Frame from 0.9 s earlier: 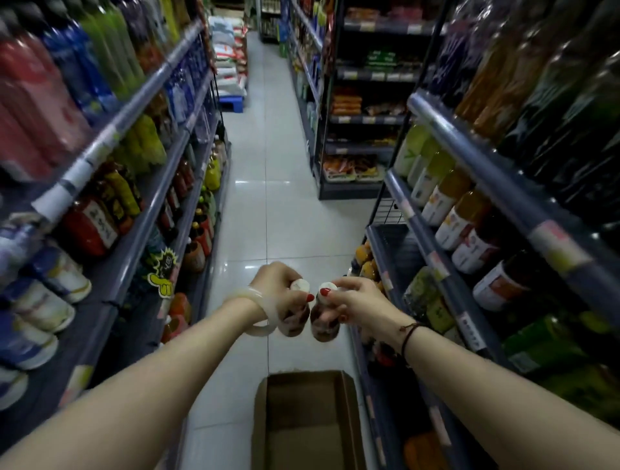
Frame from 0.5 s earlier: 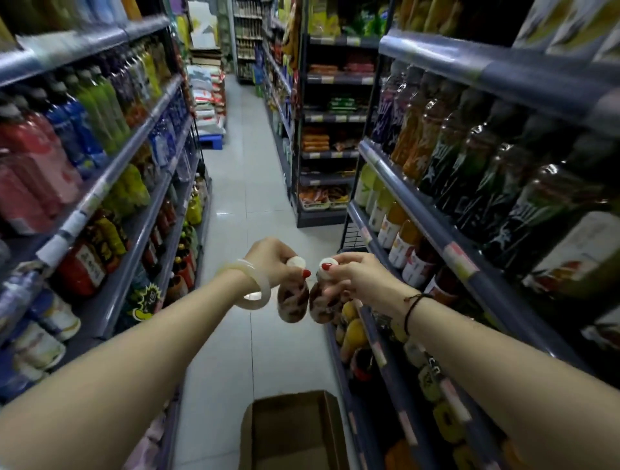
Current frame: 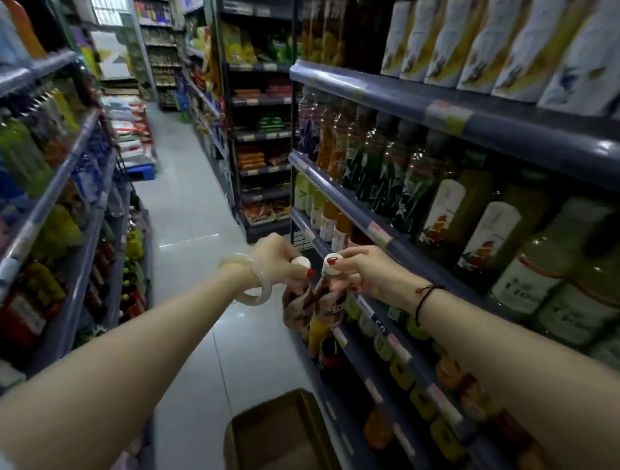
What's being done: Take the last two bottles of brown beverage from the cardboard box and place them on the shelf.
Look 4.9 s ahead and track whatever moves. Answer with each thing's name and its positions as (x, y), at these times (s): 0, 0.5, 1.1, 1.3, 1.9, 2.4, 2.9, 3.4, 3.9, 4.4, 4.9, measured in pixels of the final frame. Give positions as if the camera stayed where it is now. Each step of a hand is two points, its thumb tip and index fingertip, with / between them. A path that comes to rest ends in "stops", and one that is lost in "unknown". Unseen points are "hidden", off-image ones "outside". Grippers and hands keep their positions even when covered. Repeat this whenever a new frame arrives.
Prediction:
brown Nescafe coffee bottle: (298, 298) (395, 377) outside outside hidden hidden hidden hidden hidden hidden hidden
brown Nescafe coffee bottle: (330, 296) (440, 392) outside outside hidden hidden hidden hidden hidden hidden hidden
left hand: (310, 272)/(305, 273) (414, 330)/(410, 332) outside outside unknown
right hand: (329, 266)/(325, 264) (442, 351)/(436, 338) outside outside unknown

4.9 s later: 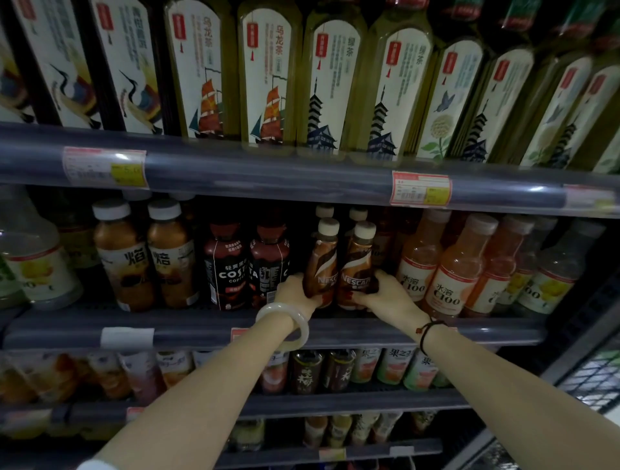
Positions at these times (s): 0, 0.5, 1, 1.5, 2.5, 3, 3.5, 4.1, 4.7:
amber tea bottle with white cap: (124, 257) (124, 257) (124, 257) (124, 257) (124, 257) (124, 257) (119, 255) (139, 252) (131, 251)
amber tea bottle with white cap: (172, 255) (172, 255) (172, 255) (172, 255) (172, 255) (172, 255) (159, 255) (175, 253) (166, 253)
left hand: (324, 294)/(314, 282) (287, 309)/(282, 306) (198, 311)/(192, 302) (226, 301)/(217, 277) (214, 315)/(211, 301) (120, 302)/(114, 291) (124, 291)/(123, 261) (139, 280)/(139, 258) (137, 281)/(138, 271)
right hand: (346, 295)/(354, 274) (346, 309)/(352, 311) (255, 314)/(269, 307) (260, 296)/(282, 275) (269, 300)/(284, 307) (162, 307)/(188, 299) (150, 288)/(188, 266) (176, 283)/(200, 260) (173, 287)/(193, 274)

